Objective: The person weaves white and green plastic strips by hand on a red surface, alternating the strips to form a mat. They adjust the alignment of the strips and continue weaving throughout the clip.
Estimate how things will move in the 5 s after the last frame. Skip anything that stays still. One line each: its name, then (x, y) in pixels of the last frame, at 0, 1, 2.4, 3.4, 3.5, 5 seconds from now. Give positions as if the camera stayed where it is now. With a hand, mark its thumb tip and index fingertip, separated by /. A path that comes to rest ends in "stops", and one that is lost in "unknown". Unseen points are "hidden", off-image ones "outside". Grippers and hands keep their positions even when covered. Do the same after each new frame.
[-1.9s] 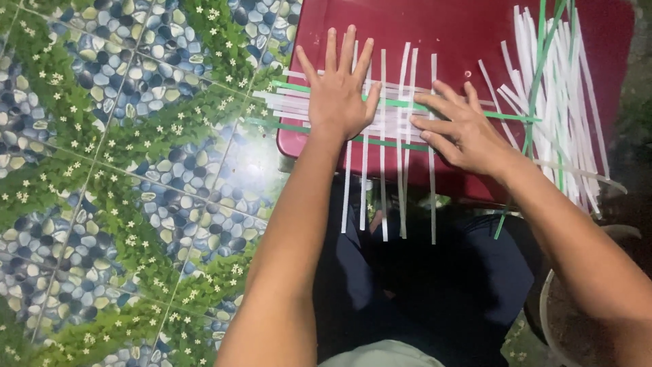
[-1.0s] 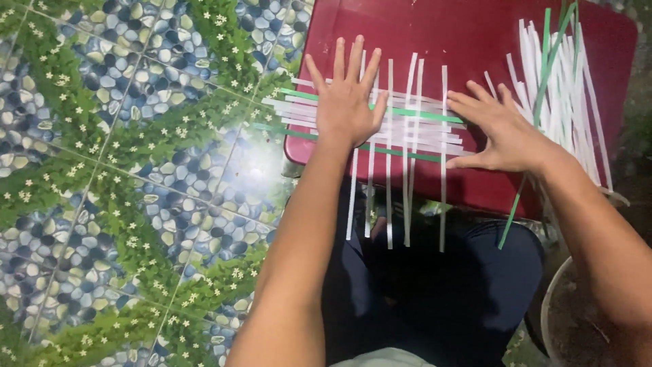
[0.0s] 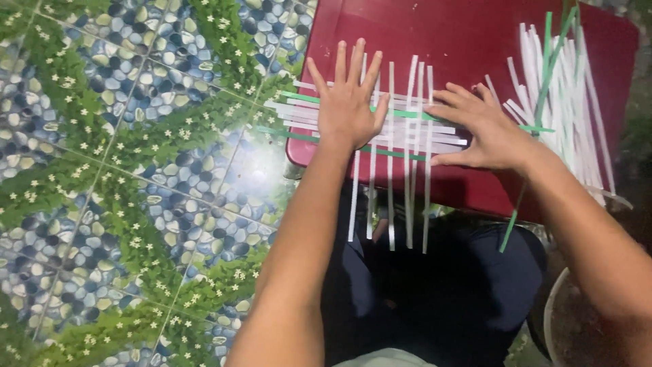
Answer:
left hand: (389, 94)/(380, 50) (388, 94)/(379, 50) (387, 93)/(378, 49) (388, 92)/(380, 49) (388, 93)/(380, 49) (373, 97)/(372, 59)
right hand: (435, 168)/(422, 109) (435, 162)/(418, 126) (436, 166)/(425, 113) (428, 165)/(426, 111) (429, 165)/(426, 110) (392, 172)/(388, 113)

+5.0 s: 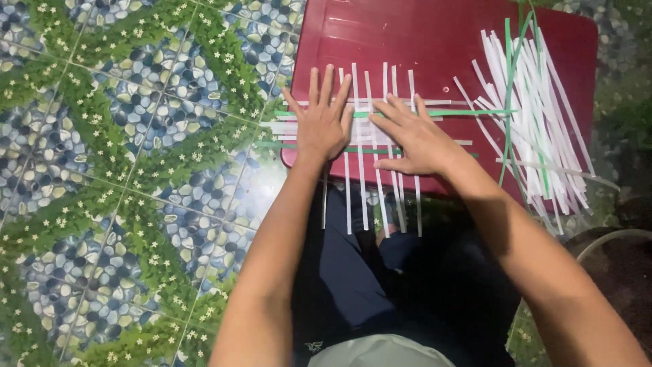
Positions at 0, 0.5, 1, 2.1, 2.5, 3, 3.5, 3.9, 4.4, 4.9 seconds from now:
left hand: (353, 104)/(349, 72) (349, 103)/(347, 73) (336, 95)/(329, 62) (322, 99)/(322, 65) stops
right hand: (375, 167)/(367, 116) (366, 164)/(364, 110) (350, 167)/(343, 111) (334, 154)/(336, 94) (338, 154)/(336, 95) (354, 155)/(347, 97) (353, 154)/(345, 95) (355, 152)/(351, 86) (369, 154)/(364, 92) (374, 158)/(358, 96)

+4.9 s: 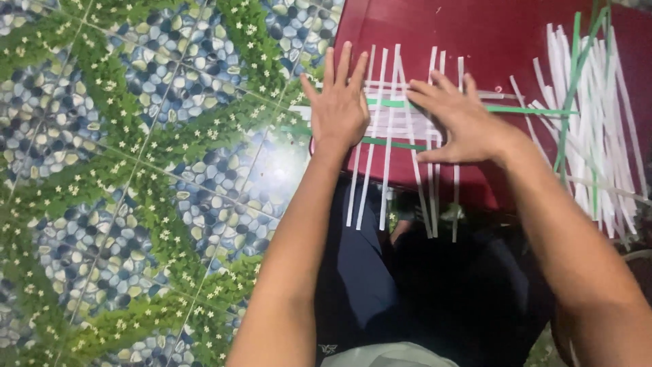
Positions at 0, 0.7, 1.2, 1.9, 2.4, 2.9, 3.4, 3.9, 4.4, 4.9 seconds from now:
left hand: (361, 92)/(365, 51) (364, 92)/(365, 51) (361, 92)/(364, 52) (361, 92)/(365, 52) (361, 92)/(365, 53) (360, 92)/(366, 52) (359, 93)/(365, 53) (360, 91)/(366, 53) (382, 119)/(375, 81) (406, 121)/(398, 83)
right hand: (413, 163)/(403, 92) (417, 163)/(398, 93) (412, 163)/(402, 85) (404, 162)/(404, 83) (404, 162)/(404, 91) (396, 143)/(393, 84) (395, 158)/(391, 79) (395, 149)/(395, 90) (401, 142)/(400, 99) (403, 143)/(400, 84)

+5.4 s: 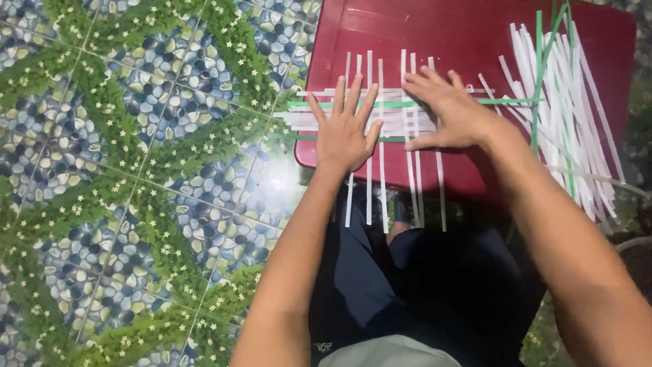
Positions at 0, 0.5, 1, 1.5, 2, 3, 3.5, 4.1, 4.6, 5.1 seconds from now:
white plastic strip: (438, 145) (438, 145) (438, 145) (438, 145) (438, 145) (440, 143) (445, 142) (423, 144) stops
right hand: (409, 152)/(402, 88) (403, 150)/(397, 91) (398, 150)/(393, 87) (425, 145)/(419, 83) (420, 149)/(411, 88) (446, 151)/(433, 87) (452, 147)/(434, 84) (430, 147)/(418, 86) (425, 147)/(413, 88) (426, 148)/(417, 86)

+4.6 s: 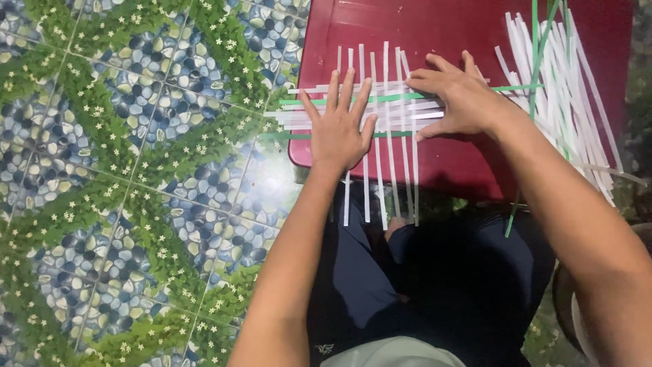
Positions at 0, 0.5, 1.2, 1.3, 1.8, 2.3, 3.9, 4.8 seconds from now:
woven mat of white and green strips: (369, 115) (369, 116) (369, 114) (370, 114) (382, 109) (384, 113) (362, 118) (362, 118)
left hand: (376, 114)/(371, 77) (376, 115)/(371, 78) (377, 115)/(371, 77) (377, 115)/(371, 77) (379, 113)/(374, 76) (373, 120)/(362, 84) (407, 123)/(412, 94) (409, 123)/(413, 95)
right hand: (420, 142)/(407, 81) (422, 142)/(411, 78) (471, 122)/(475, 61) (484, 119)/(495, 64) (521, 177)/(544, 149) (534, 171)/(551, 162) unknown

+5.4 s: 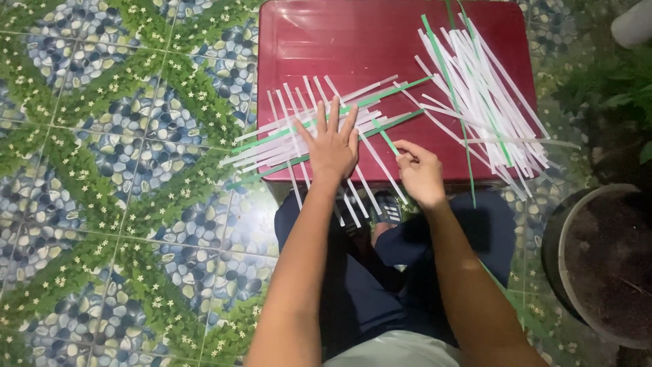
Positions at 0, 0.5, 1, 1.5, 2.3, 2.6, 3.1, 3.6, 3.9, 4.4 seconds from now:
long green plastic strip: (461, 240) (461, 243) (470, 233) (457, 237) (457, 238) (461, 234) (461, 233) (454, 239) (456, 244) (429, 236)
right hand: (403, 160)/(396, 148) (404, 160)/(399, 149) (418, 152)/(412, 144) (401, 158)/(394, 148) (397, 160)/(390, 148) (394, 156)/(387, 144) (392, 158)/(386, 147) (391, 163)/(385, 148) (389, 165)/(384, 151) (386, 120)/(382, 109)

